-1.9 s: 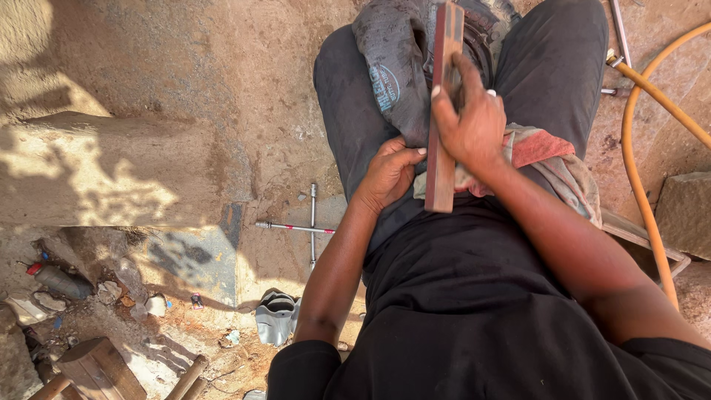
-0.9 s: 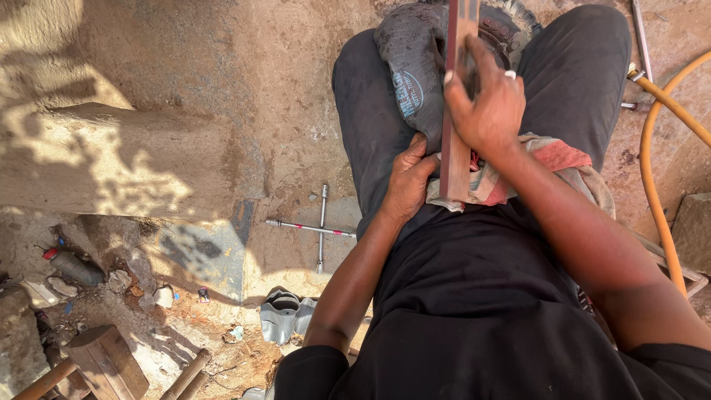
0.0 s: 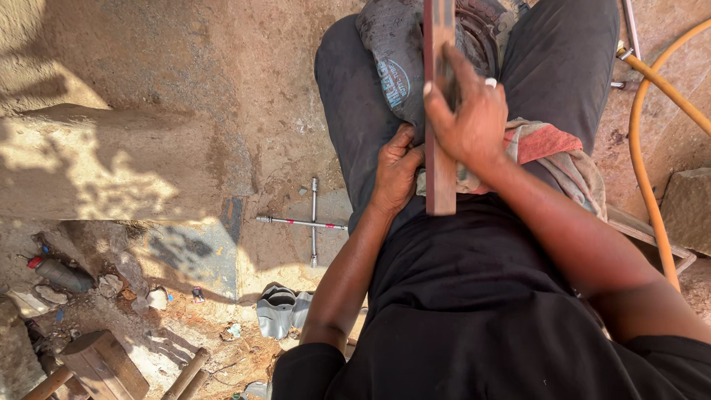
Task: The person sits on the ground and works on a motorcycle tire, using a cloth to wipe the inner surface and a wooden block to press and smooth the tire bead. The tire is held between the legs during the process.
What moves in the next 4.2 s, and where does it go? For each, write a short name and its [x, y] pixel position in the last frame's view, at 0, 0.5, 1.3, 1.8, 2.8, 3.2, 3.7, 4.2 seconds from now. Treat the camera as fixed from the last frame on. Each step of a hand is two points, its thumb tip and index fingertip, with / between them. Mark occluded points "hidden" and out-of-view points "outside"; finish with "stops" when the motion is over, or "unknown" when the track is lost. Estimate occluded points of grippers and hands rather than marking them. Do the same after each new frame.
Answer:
wooden sanding block: [440, 98] [444, 85] [447, 120] [446, 123] [441, 111] [535, 83] [479, 63] [480, 58]
black rubber inner tube: [400, 61] [400, 61] [401, 62] [401, 64] [401, 67] [411, 70] [406, 70] [402, 72]
left hand: [427, 146]/[428, 138] [427, 151]/[427, 147] [422, 154]/[429, 126] [425, 156]/[435, 141] [425, 151]/[430, 138] [422, 153]/[428, 140] [426, 160]/[427, 154] [423, 164]/[427, 157]
right hand: [431, 91]/[457, 48] [442, 69]/[463, 36] [447, 113]/[466, 73] [466, 94]/[487, 63] [446, 107]/[460, 75] [571, 59]/[520, 44] [490, 18]/[515, 25] [495, 16]/[515, 18]

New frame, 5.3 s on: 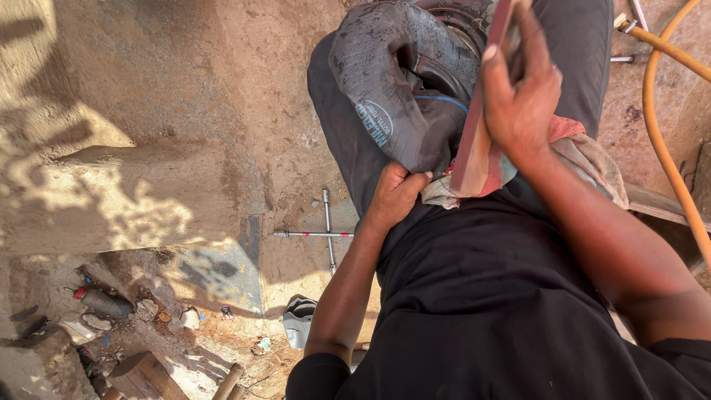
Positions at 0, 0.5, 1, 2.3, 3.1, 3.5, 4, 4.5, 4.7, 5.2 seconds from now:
wooden sanding block: [489, 91] [483, 112] [479, 123] [487, 70] [451, 72] [441, 104] [447, 90] [446, 84] [484, 39] [528, 103]
black rubber inner tube: [391, 84] [394, 90] [392, 90] [390, 87] [397, 76] [391, 75] [393, 72] [391, 76] [403, 71] [411, 46]
left hand: [427, 174]/[430, 182] [429, 180]/[437, 181] [434, 180]/[443, 181] [435, 171]/[438, 174] [438, 166]/[436, 157] [432, 162]/[433, 148] [429, 159]/[427, 156] [432, 161]/[430, 153] [438, 151]/[433, 131] [484, 95]/[425, 64]
right hand: [489, 63]/[512, 31] [483, 91]/[502, 56] [478, 109]/[495, 71] [503, 32]/[526, 15] [442, 62]/[458, 16] [436, 97]/[451, 48] [435, 79]/[455, 30] [433, 73]/[450, 28] outside [461, 57]/[449, 65]

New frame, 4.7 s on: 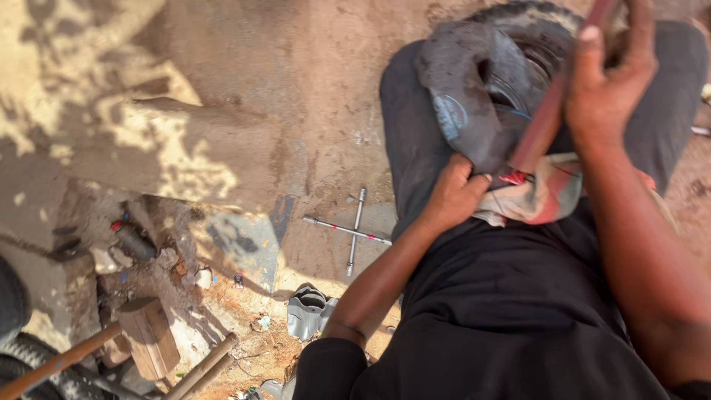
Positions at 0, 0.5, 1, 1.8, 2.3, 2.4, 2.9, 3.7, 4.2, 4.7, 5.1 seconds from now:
wooden sanding block: [564, 80] [591, 153] [594, 137] [599, 104] [565, 83] [596, 83] [577, 107] [553, 95] [564, 93] [577, 92] [559, 104]
black rubber inner tube: [472, 94] [489, 72] [499, 73] [482, 86] [482, 90] [477, 89] [476, 95] [477, 97] [475, 95] [475, 101] [476, 101]
left hand: [487, 178]/[487, 158] [552, 133]/[497, 92] [532, 114]/[484, 74] [494, 150]/[490, 139] [502, 162]/[500, 156] [498, 159]/[498, 154] [495, 166]/[498, 164] [498, 172]/[497, 172] [497, 177]/[487, 185] [500, 178]/[495, 183] [500, 182]/[497, 187]
right hand: [577, 37]/[606, 14] [534, 93]/[519, 99] [554, 80]/[528, 97] [600, 95]/[631, 50] [568, 57]/[621, 8] [605, 53]/[670, 3] [580, 82]/[628, 36] [557, 63]/[595, 32] [584, 60]/[626, 28] [593, 61]/[628, 32] [578, 67]/[611, 43]

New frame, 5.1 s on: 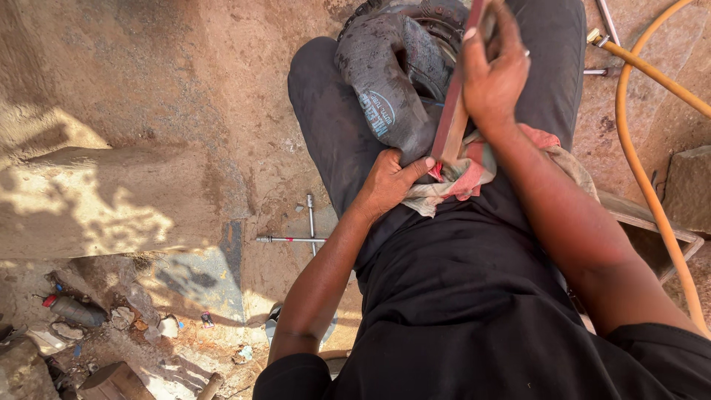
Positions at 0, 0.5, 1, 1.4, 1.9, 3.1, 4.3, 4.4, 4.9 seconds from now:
wooden sanding block: [467, 72] [463, 64] [470, 61] [452, 85] [454, 87] [455, 134] [462, 79] [475, 86] [472, 89]
left hand: [432, 160]/[432, 164] [435, 163]/[426, 166] [434, 158]/[429, 155] [434, 155]/[425, 154] [432, 159]/[416, 167] [434, 159]/[421, 162] [427, 159]/[418, 152] [420, 159]/[414, 147] [417, 161]/[420, 145]
right hand: [473, 34]/[498, 5] [470, 22]/outside [480, 17]/[501, 3] [455, 49]/[474, 29] [471, 45]/[488, 37] [455, 114]/[473, 78] [479, 51]/[494, 35] [479, 61]/[497, 40] [462, 63]/[488, 27]

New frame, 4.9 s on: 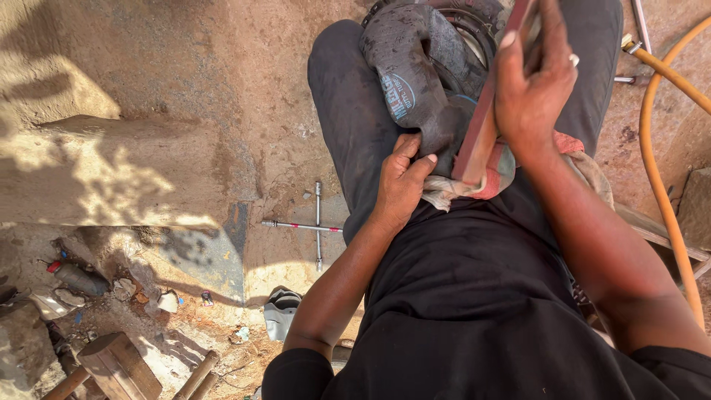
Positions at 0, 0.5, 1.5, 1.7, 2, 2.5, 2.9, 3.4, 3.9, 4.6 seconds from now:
wooden sanding block: [497, 87] [490, 86] [471, 107] [474, 60] [458, 120] [449, 126] [470, 101] [462, 117] [465, 124] [478, 49]
left hand: [432, 157]/[436, 141] [442, 149]/[449, 127] [439, 144]/[450, 127] [443, 153]/[449, 146] [436, 157]/[448, 143] [436, 156]/[443, 148] [433, 160]/[440, 152] [433, 169]/[430, 174] [426, 171]/[429, 173] [433, 169]/[433, 156]
right hand: [489, 59]/[520, 23] [484, 65]/[506, 25] [466, 77]/[485, 36] [474, 31]/outside [456, 88]/[472, 46] [445, 96]/[457, 53] [465, 76]/[482, 36] [463, 96]/[482, 54] [462, 105]/[475, 60] [473, 23]/outside

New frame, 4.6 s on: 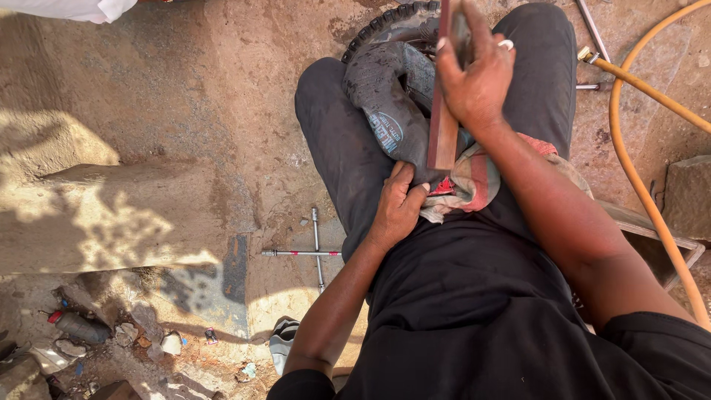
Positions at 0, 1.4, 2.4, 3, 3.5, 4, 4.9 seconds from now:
wooden sanding block: [449, 73] [431, 81] [437, 81] [451, 75] [460, 75] [518, 105] [587, 141]
left hand: [422, 186]/[420, 174] [422, 183]/[418, 157] [424, 184]/[421, 175] [420, 183]/[415, 177] [421, 182]/[414, 181] [417, 180]/[416, 169] [422, 152]/[422, 140]
right hand: [441, 51]/[463, 9] [427, 58]/[443, 24] [433, 50]/[447, 22] [455, 38]/[474, 10] [456, 43]/[474, 22] unknown

